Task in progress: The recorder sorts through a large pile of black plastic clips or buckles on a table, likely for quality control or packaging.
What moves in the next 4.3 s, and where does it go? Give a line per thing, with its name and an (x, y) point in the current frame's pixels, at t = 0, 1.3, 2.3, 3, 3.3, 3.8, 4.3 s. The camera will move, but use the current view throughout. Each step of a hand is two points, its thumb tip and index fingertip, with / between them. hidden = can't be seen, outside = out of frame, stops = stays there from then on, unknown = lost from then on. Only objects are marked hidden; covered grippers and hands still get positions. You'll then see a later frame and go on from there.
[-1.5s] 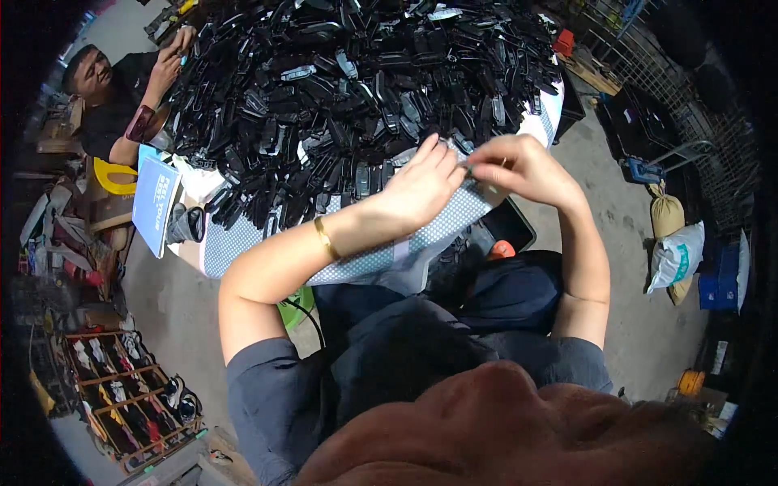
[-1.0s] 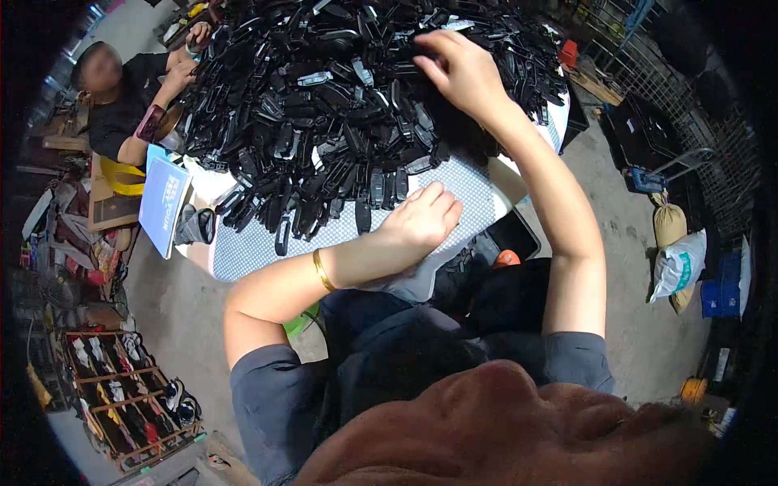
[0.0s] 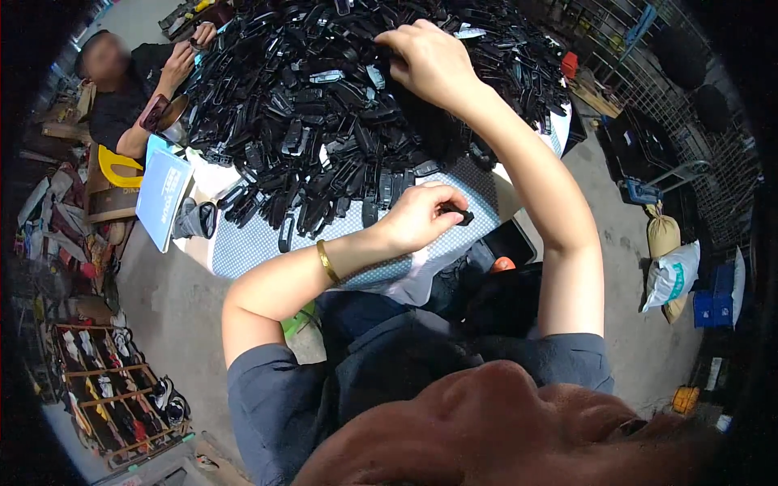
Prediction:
black plastic clip half: (457, 214) (442, 173) (440, 173) (443, 185) (446, 183) hidden hidden
black plastic clip half: (387, 52) (487, 158) (452, 178) (454, 193) (459, 192) (471, 226) (482, 258)
left hand: (459, 218)/(462, 208) (443, 175)/(450, 146) (438, 188)/(443, 161) (437, 187)/(451, 174) (437, 182)/(451, 171) (456, 206)/(457, 168) (457, 221)/(466, 192)
right hand: (395, 63)/(382, 42) (480, 167)/(468, 146) (456, 175)/(455, 175) (442, 210)/(449, 199) (446, 206)/(450, 190) (449, 222)/(449, 194) (491, 275)/(483, 253)

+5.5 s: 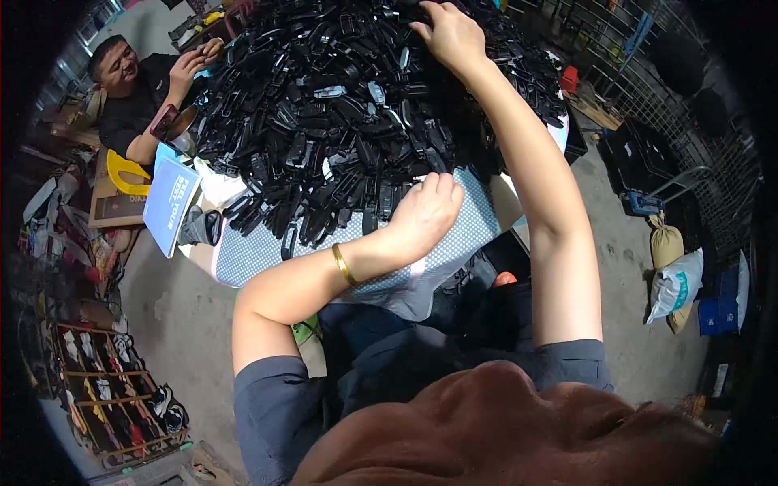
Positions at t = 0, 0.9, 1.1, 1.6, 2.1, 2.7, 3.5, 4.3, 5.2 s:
black plastic clip half: hidden (449, 190) (449, 172) (438, 155) (454, 170) (453, 169) (461, 182) hidden hidden
black plastic clip half: hidden (464, 203) (464, 180) (462, 182) (463, 171) (463, 173) (470, 189) hidden hidden
left hand: (440, 206)/(446, 193) (453, 201)/(455, 176) (449, 185)/(450, 160) (433, 158)/(434, 132) (451, 181)/(453, 155) (449, 180)/(451, 158) (454, 179)/(466, 170) (430, 192)/(428, 184) (457, 198)/(458, 181)
right hand: (418, 23)/(426, 3) (466, 219)/(465, 201) (459, 196)/(459, 166) (464, 193)/(465, 155) (464, 186)/(466, 161) (463, 189)/(466, 164) (455, 202)/(463, 185) (476, 234)/(472, 216) (437, 72)/(439, 60)

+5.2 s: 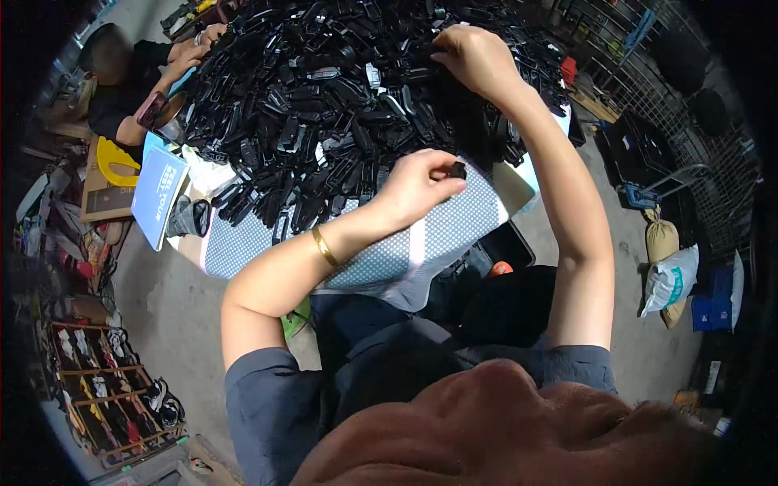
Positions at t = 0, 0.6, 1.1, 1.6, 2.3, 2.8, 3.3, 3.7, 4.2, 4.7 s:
black plastic clip half: (455, 171) (448, 145) (453, 148) (477, 243) hidden hidden hidden hidden hidden hidden
black plastic clip half: (435, 49) (462, 150) (463, 157) (486, 240) hidden hidden hidden hidden hidden hidden
black plastic clip half: hidden hidden hidden hidden hidden (466, 197) (449, 171) (454, 179) (456, 184) (462, 167)
black slotted plastic clip half: hidden hidden hidden hidden hidden (434, 15) (465, 91) (472, 162) (479, 192) (476, 154)
left hand: (457, 186)/(459, 168) (445, 158)/(448, 137) (443, 148)/(453, 137) (438, 168)/(453, 147) (449, 211)/(467, 192) (460, 208)/(468, 188) (453, 186)/(453, 165) (454, 195)/(453, 176) (456, 198)/(457, 178) (460, 172)/(463, 154)
right hand: (438, 55)/(441, 43) (460, 170)/(462, 140) (449, 177)/(456, 155) (495, 256)/(496, 237) (473, 42)/(462, 23) (430, 34)/(431, 14) (471, 101)/(476, 91) (477, 171)/(478, 156) (504, 191)/(498, 177) (480, 163)/(471, 153)

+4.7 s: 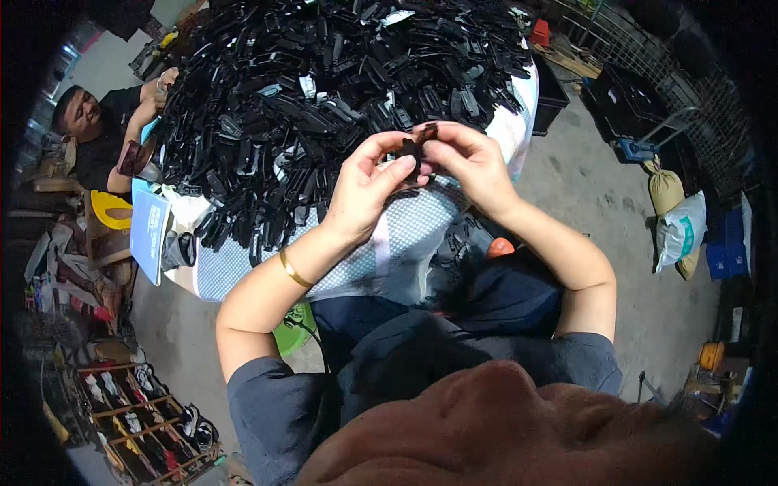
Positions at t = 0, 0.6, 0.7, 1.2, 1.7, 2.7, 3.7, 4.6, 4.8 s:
black slotted plastic clip half: (427, 136) (429, 154) (431, 157) (432, 159) (414, 210) stops
black plastic clip half: hidden hidden hidden hidden (476, 139) (438, 175) (424, 156) (422, 157) (418, 152)
left hand: (407, 160)/(410, 140) (399, 149)/(403, 127) (401, 153)/(395, 115) (397, 151)/(397, 122) (391, 144)/(410, 139) (410, 162)/(415, 143) (402, 152)/(412, 131) (405, 159)/(411, 136) (395, 147)/(404, 127)
right hand: (429, 146)/(419, 137) (438, 150)/(431, 137) (445, 141)/(436, 130) (444, 141)/(438, 132) (487, 140)/(484, 133) (438, 162)/(431, 163) (433, 151)/(426, 140) (429, 158)/(424, 145) (414, 165)/(418, 143)

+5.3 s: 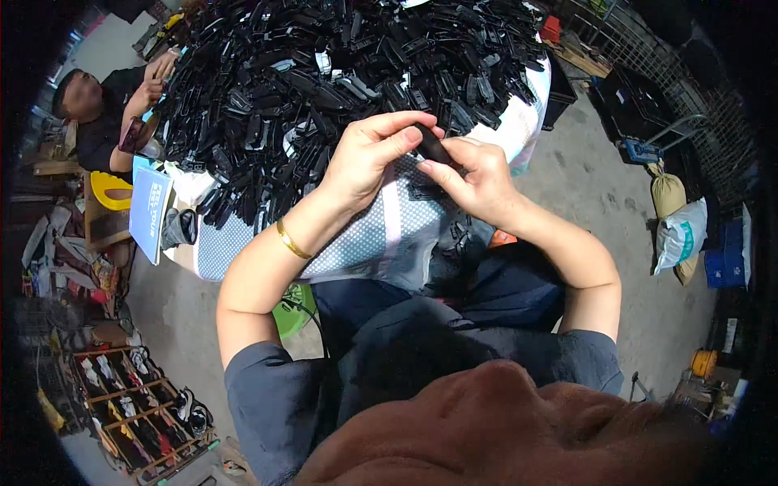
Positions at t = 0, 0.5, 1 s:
black plastic clip half: (427, 141) (411, 159) (439, 166)
black slotted plastic clip half: (427, 192) (428, 191) (464, 169)
black plastic clip half: (438, 151) (412, 167) (444, 169)
left hand: (412, 129)/(430, 119) (415, 133)/(424, 125) (448, 180)/(448, 151)
right hand: (423, 169)/(431, 154) (445, 202)/(442, 177) (465, 174)/(459, 153)

